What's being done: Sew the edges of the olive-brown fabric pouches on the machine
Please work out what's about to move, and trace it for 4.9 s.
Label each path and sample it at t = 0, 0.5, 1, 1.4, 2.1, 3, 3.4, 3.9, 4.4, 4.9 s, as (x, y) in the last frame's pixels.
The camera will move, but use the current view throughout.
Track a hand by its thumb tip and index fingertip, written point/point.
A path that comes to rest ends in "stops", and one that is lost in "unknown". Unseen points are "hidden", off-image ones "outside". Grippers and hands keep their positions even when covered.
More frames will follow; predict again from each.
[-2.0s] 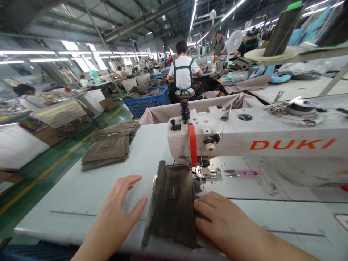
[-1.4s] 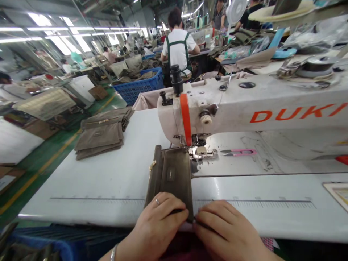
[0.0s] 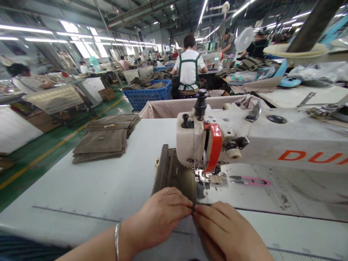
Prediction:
olive-brown zippered fabric pouch: (175, 178) (175, 165) (172, 154) (172, 153) (162, 198) (165, 177) (164, 170) (165, 165) (166, 165) (165, 161)
left hand: (186, 213)/(197, 215) (185, 190)/(195, 192) (186, 174)/(192, 176) (184, 173)/(192, 175) (192, 248)/(195, 206) (187, 203)/(197, 194) (190, 194)/(195, 182) (190, 190)/(194, 187) (193, 185)/(196, 186) (188, 178)/(192, 177)
right hand: (206, 226)/(193, 217) (203, 202)/(194, 195) (203, 193)/(195, 182) (203, 191)/(195, 183) (209, 208)/(198, 205) (207, 198)/(194, 188) (210, 194)/(198, 186) (208, 186)/(212, 191) (202, 190)/(199, 194) (204, 181)/(198, 180)

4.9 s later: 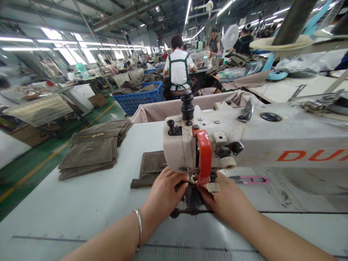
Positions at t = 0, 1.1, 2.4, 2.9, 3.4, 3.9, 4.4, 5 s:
olive-brown zippered fabric pouch: (90, 152) (90, 152) (90, 152) (92, 151) (128, 228) (142, 249) outside outside
left hand: (185, 183)/(189, 182) (187, 184)/(190, 185) outside (101, 160)/(101, 152) (130, 218)/(133, 200) (147, 221)/(148, 218) outside/(153, 233) outside/(153, 246)
right hand: (202, 186)/(196, 185) (202, 189)/(198, 191) unknown

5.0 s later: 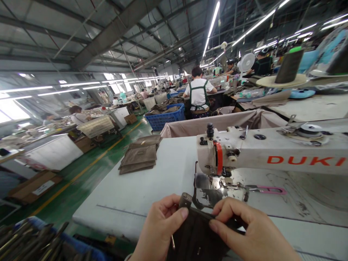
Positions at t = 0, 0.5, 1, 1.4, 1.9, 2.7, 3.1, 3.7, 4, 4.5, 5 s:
olive-brown zippered fabric pouch: (196, 232) (178, 209) (187, 188) (187, 189) (187, 189) (190, 188) (190, 187) (189, 179) (191, 179) (191, 179) (189, 172)
left hand: (191, 210)/(191, 209) (194, 188)/(195, 188) (208, 184)/(211, 182) (209, 191)/(216, 187) (208, 189)/(214, 187) (207, 208)/(218, 201) (206, 204)/(219, 198) (211, 198)/(219, 193) (211, 201)/(218, 200) (212, 201)/(217, 202) (211, 191)/(215, 194)
right hand: (216, 222)/(222, 230) (204, 224)/(193, 218) (220, 209)/(209, 199) (219, 217)/(208, 204) (219, 218)/(209, 206) (230, 191)/(233, 190) (223, 223)/(214, 220) (223, 215)/(213, 210) (230, 211)/(220, 208) (229, 211)/(218, 208) (225, 205)/(214, 196)

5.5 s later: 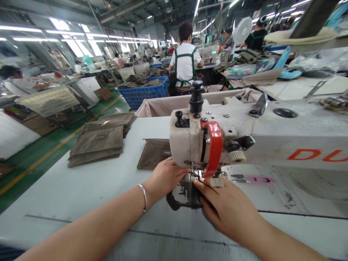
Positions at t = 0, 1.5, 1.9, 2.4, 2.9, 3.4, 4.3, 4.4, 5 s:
olive-brown zippered fabric pouch: (162, 157) (172, 210) (173, 207) (171, 210) (172, 212) (172, 213) (171, 206) (172, 200) (173, 176)
left hand: (188, 171)/(191, 172) (168, 190)/(165, 174) (164, 191)/(165, 179) (146, 222)/(144, 199) outside/(195, 256) outside outside (190, 250)/(190, 258) (190, 207)/(192, 207)
right hand: (204, 198)/(194, 184) (208, 201)/(194, 190) (209, 203)/(192, 195) (199, 237)/(201, 240) outside outside unknown

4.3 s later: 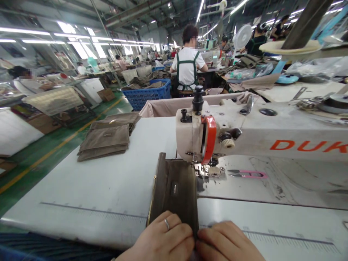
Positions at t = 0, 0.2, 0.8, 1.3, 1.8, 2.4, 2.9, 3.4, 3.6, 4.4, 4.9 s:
olive-brown zippered fabric pouch: (174, 196) (174, 190) (175, 170) (174, 159) (173, 159) (172, 150) (171, 149) (165, 158) (166, 190) (165, 186) (165, 173)
left hand: (192, 241)/(194, 246) (191, 232)/(190, 240) (191, 197)/(192, 198) (194, 180)/(196, 181) (193, 184)/(196, 186) (188, 171)/(194, 173) (188, 168)/(193, 169) (186, 189)/(184, 176) (194, 240)/(192, 198) (194, 211)/(201, 197) (192, 189)/(199, 179)

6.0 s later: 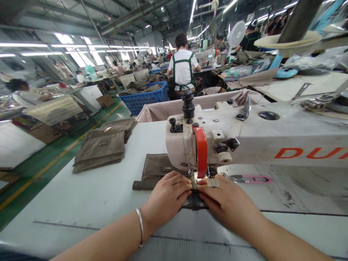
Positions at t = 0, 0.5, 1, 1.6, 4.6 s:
olive-brown zippered fabric pouch: (101, 147) (101, 147) (101, 147) (101, 147) (133, 219)
left hand: (192, 190)/(195, 189) (192, 181)/(193, 181) (191, 180)/(193, 179) (190, 179)/(192, 180) (146, 206)/(146, 186)
right hand: (203, 193)/(196, 192) (203, 187)/(197, 187) (202, 185)/(199, 187) (202, 184)/(199, 188) (176, 236)/(166, 219)

